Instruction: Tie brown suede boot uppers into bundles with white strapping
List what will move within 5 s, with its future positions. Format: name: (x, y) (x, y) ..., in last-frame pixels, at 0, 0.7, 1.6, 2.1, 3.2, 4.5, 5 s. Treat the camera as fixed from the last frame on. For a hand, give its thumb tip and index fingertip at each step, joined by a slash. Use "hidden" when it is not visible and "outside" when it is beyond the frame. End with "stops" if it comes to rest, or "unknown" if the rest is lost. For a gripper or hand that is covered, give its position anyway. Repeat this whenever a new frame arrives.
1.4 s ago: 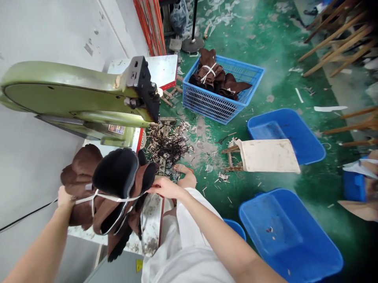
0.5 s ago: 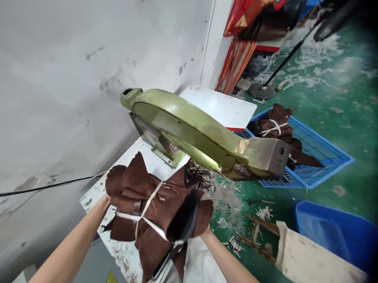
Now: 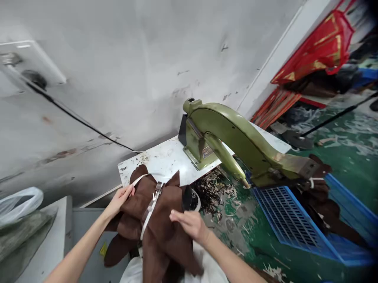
bundle of brown suede boot uppers: (152, 224) (138, 239) (136, 231) (143, 229) (147, 221) (143, 227) (142, 235)
white strapping strip: (152, 204) (145, 205) (176, 217) (200, 203) (188, 184) (96, 216) (222, 101)
left hand: (132, 184)/(130, 195) (152, 210)/(153, 215) (152, 209)/(154, 215) (155, 216)/(154, 224) (153, 220)/(155, 229) (158, 224)/(159, 227) (154, 223)/(159, 224)
right hand: (175, 226)/(167, 223) (164, 234)/(156, 233) (204, 226)/(211, 235) (217, 213)/(214, 190) (182, 186)/(179, 185) unknown

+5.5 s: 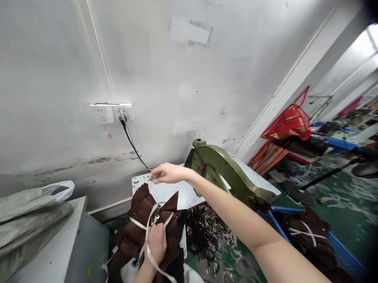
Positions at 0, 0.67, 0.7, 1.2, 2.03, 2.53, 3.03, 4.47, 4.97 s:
bundle of brown suede boot uppers: (148, 234) (154, 233) (154, 232) (155, 237) (156, 242) (154, 235) (158, 227) (159, 230) (160, 230)
white strapping strip: (152, 224) (183, 207) (184, 210) (182, 212) (155, 218) (150, 219) (155, 231) (154, 232) (155, 226)
left hand: (162, 227)/(165, 231) (164, 223)/(164, 229) (164, 223)/(164, 229) (167, 223)/(165, 225) (159, 217)/(166, 220) (161, 218)/(161, 231) (163, 225)/(165, 221) (171, 220)/(171, 220) (170, 221)/(170, 220)

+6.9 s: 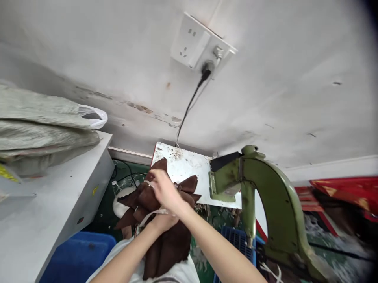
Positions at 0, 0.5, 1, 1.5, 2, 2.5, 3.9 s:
white strapping strip: (157, 206) (179, 207) (178, 207) (182, 207) (188, 217) (188, 209) (181, 206)
left hand: (183, 211)/(187, 209) (185, 212)/(194, 209) (179, 208)/(185, 202) (183, 201)/(182, 203) (191, 203)/(186, 207) (193, 216)/(190, 214) (186, 217)/(188, 218)
right hand: (159, 183)/(156, 175) (195, 213)/(195, 202) (197, 219)/(196, 222) (200, 226)/(198, 231) (204, 235)/(202, 241) (203, 210)/(194, 209) (187, 218)/(185, 217)

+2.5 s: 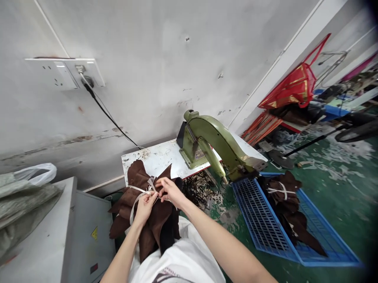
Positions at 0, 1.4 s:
right hand: (158, 183)/(155, 188) (155, 198)/(155, 198)

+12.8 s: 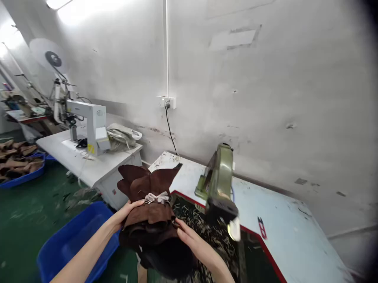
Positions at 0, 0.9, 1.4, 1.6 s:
bundle of brown suede boot uppers: (152, 216) (168, 169) stops
left hand: (145, 200)/(146, 200) (168, 166)/(170, 166) (168, 167)/(169, 169) (167, 166)/(168, 169)
right hand: (179, 228)/(174, 217) (174, 168)/(172, 168) (177, 164)/(175, 169) (172, 167)/(174, 167)

